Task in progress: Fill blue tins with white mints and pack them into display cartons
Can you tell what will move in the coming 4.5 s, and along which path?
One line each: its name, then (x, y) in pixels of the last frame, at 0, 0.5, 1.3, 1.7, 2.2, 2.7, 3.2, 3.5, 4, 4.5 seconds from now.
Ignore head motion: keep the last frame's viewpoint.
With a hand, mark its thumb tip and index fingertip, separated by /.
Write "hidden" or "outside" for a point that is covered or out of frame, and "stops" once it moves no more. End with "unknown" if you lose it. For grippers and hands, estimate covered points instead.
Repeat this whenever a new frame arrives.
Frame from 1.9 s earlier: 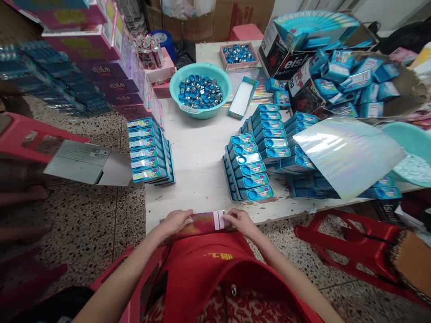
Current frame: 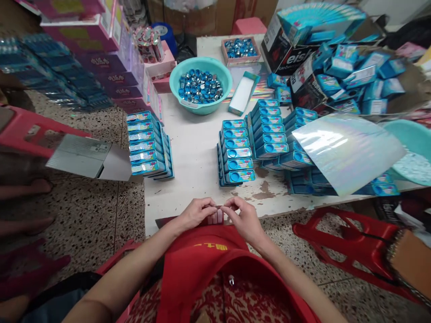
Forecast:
small white sticker label: (219, 207) (240, 174) stops
small white sticker label: hidden (221, 214) (221, 214) (212, 211) (203, 208) (220, 191) (233, 162) (234, 163) (241, 164) (241, 164)
left hand: (217, 209)/(219, 210) (229, 176)/(230, 172) (216, 202)/(212, 188) (196, 206)/(197, 211) (196, 204)/(197, 208) (218, 191)/(219, 197) (225, 162)/(227, 157) (233, 173)/(224, 159) (191, 211)/(192, 216) (191, 206)/(192, 211)
right hand: (223, 205)/(225, 209) (243, 173)/(244, 176) (250, 180)/(257, 172) (206, 212)/(199, 205) (205, 212)/(206, 214) (227, 189)/(228, 193) (241, 159)/(247, 157) (243, 158)/(252, 154) (201, 214)/(196, 206) (200, 214)/(199, 215)

